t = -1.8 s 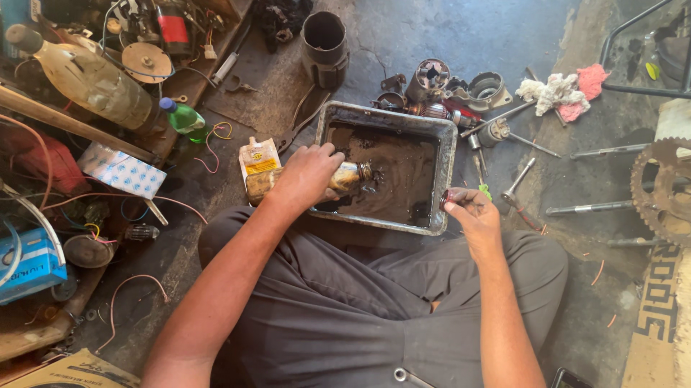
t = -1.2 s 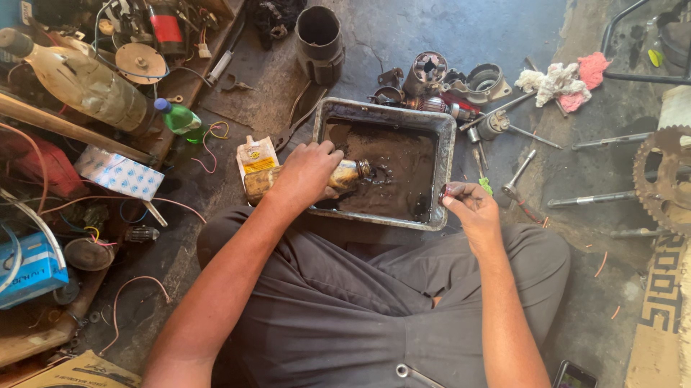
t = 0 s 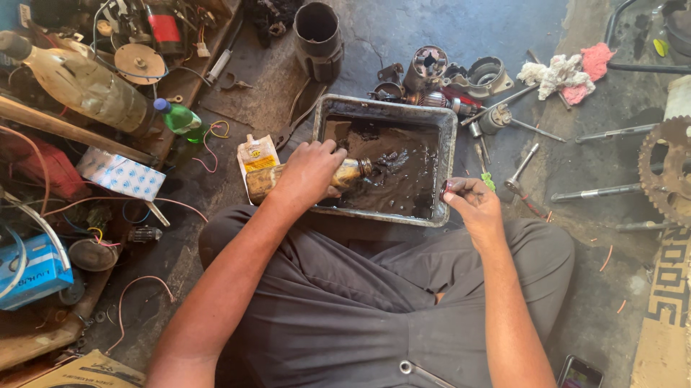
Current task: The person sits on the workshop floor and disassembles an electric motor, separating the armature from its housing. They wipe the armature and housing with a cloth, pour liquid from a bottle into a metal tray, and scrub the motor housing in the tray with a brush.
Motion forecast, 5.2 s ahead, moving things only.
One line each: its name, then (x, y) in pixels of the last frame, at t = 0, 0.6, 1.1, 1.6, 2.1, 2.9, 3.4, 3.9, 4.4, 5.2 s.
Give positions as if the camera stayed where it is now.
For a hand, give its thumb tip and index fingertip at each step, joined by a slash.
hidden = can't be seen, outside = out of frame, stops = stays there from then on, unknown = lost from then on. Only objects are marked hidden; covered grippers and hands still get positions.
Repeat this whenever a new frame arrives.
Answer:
yellowish plastic bottle: (307, 178) (307, 178) (308, 178) (308, 179) (309, 178) (323, 140) (333, 156) (335, 147) (335, 144) (346, 149)
red bottle cap: (445, 190) (446, 190) (448, 187) (449, 187) (450, 187) (396, 141) (345, 145) (344, 141) (346, 134) (366, 142)
left hand: (336, 197)/(341, 157) (335, 195)/(342, 159) (336, 197)/(343, 157) (336, 199)/(344, 156) (336, 198)/(344, 157) (337, 167)/(319, 103) (341, 183)/(332, 116) (344, 174)/(320, 97) (340, 171)/(318, 96) (345, 180)/(341, 109)
right hand: (449, 196)/(455, 188) (448, 196)/(454, 188) (448, 195)/(452, 186) (446, 194)/(451, 186) (445, 196)/(450, 187) (414, 164)/(419, 123) (365, 156)/(378, 121) (372, 124)/(390, 77) (376, 127)/(390, 96) (380, 166)/(383, 124)

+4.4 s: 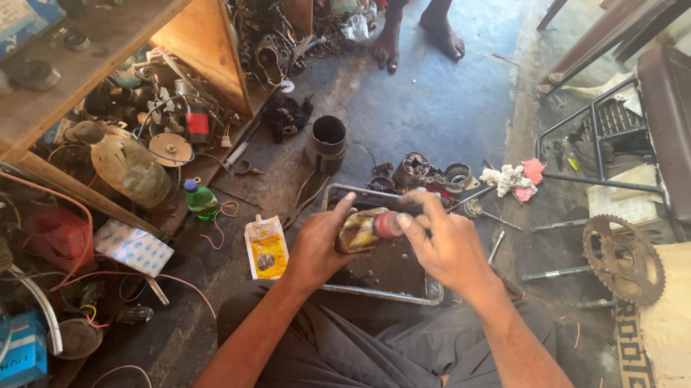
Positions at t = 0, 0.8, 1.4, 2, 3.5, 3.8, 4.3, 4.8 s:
yellowish plastic bottle: (360, 231) (366, 235) (364, 241) (307, 176) (257, 180) stops
red bottle cap: (388, 224) (399, 231) (406, 237) (310, 147) (246, 155) stops
silver cast motor housing: (456, 177) (456, 177) (456, 177) (456, 177) (484, 184) (484, 225) (373, 238) (376, 239)
green-handled brush: (473, 255) (473, 255) (473, 255) (473, 255) (504, 183) (519, 226) (425, 249) (405, 261)
left hand: (358, 254)/(350, 193) (360, 262)/(366, 203) (365, 264)/(377, 213) (322, 188)/(283, 157) (342, 226)/(338, 217) (399, 260)/(386, 220) (363, 258)/(373, 226) (358, 247)/(375, 222)
right hand: (402, 219)/(410, 196) (401, 250)/(403, 217) (392, 246)/(408, 225) (482, 251)/(489, 243) (498, 192)/(502, 194) (504, 237)/(504, 244) (417, 258)/(428, 255) (414, 269)/(412, 262)

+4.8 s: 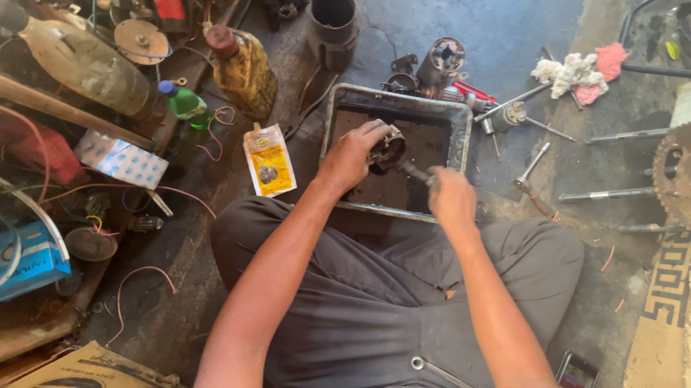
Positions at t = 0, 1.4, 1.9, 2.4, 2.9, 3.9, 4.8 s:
green-handled brush: (419, 174) (391, 168) (400, 166) (399, 167) (399, 169) (397, 171) (416, 171)
right hand: (431, 182)/(430, 174) (405, 175)/(405, 169) (400, 177)/(403, 171) (393, 174)/(400, 173) (391, 173)/(396, 172) (390, 176)/(394, 174) (427, 175)/(426, 164)

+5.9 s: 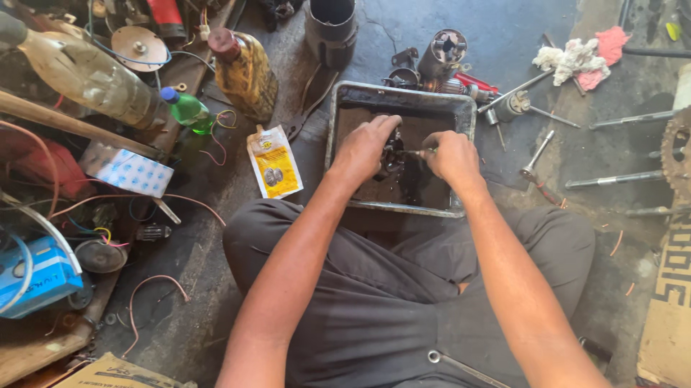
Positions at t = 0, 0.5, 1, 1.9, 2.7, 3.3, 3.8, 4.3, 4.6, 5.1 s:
silver cast motor housing: (390, 152) (396, 146) (393, 150) (394, 158) (394, 164) (398, 164) (381, 145) (384, 150) stops
green-handled brush: (421, 153) (442, 159) (430, 150) (412, 156) (423, 163) (423, 173) (446, 164) (429, 161) (418, 164) (411, 165)
left hand: (373, 145)/(395, 117) (376, 143)/(399, 122) (374, 142)/(395, 123) (377, 151)/(398, 130) (381, 159)/(399, 137) (378, 160)/(401, 137) (364, 141)/(385, 120) (377, 159)/(387, 123) stops
right hand: (415, 158)/(421, 149) (443, 157)/(448, 157) (429, 148)/(436, 147) (414, 157)/(420, 154) (430, 160)/(431, 158) (428, 166)/(435, 166) (449, 165)/(455, 168) (429, 158)/(435, 156) (421, 158)/(429, 157) (417, 157)/(426, 155)

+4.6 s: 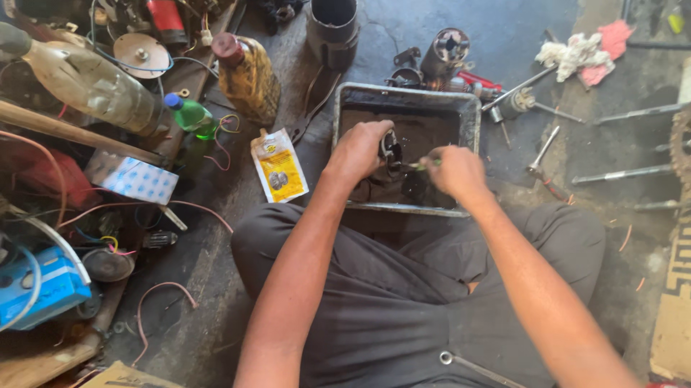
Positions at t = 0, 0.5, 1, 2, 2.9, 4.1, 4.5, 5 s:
green-handled brush: (423, 164) (416, 165) (419, 160) (414, 165) (430, 154) (406, 164) (402, 167) (411, 168)
left hand: (380, 157)/(389, 124) (382, 156)/(390, 127) (382, 158)/(390, 124) (381, 157)/(390, 125) (384, 148)/(398, 135) (376, 149)/(391, 134) (383, 147)/(401, 133) (382, 149)/(400, 136)
right hand: (426, 158)/(434, 157) (422, 157)/(431, 154) (423, 154)/(430, 153) (419, 159)/(427, 159) (424, 153)/(430, 156) (410, 169)/(417, 157) (410, 176)/(412, 169) (419, 176)/(421, 174)

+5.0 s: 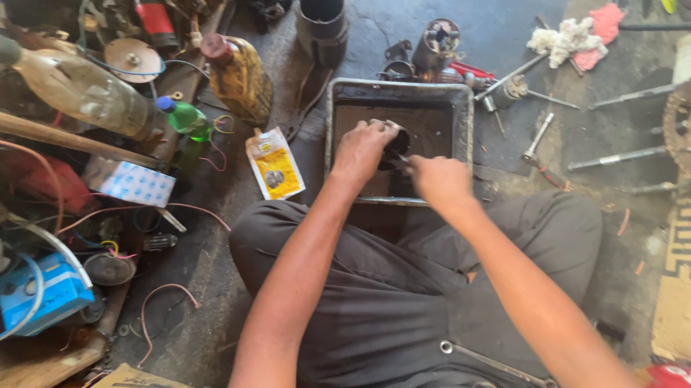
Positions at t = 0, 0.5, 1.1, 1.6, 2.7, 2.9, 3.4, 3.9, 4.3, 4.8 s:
silver cast motor housing: (394, 143) (392, 142) (392, 143) (393, 144) (394, 145) (396, 144) (395, 144) (399, 144) (379, 145) (385, 139)
green-handled brush: (406, 161) (399, 166) (405, 154) (410, 144) (410, 140) (411, 150) (420, 152) (423, 153) (451, 148) (435, 138)
left hand: (377, 143)/(394, 130) (375, 145)/(394, 130) (373, 145)/(394, 131) (372, 146)/(393, 132) (374, 142)/(396, 129) (373, 144)/(395, 128) (378, 144)/(396, 129) (379, 148)/(396, 132) (357, 144)/(370, 121) (369, 144)/(387, 109)
right hand: (415, 168)/(417, 166) (401, 168)/(402, 162) (407, 161)/(408, 157) (415, 155)/(414, 145) (412, 147)/(418, 142) (413, 156)/(418, 159) (423, 151)/(430, 148) (424, 154)/(432, 150) (453, 153)/(462, 150) (434, 143)/(442, 136)

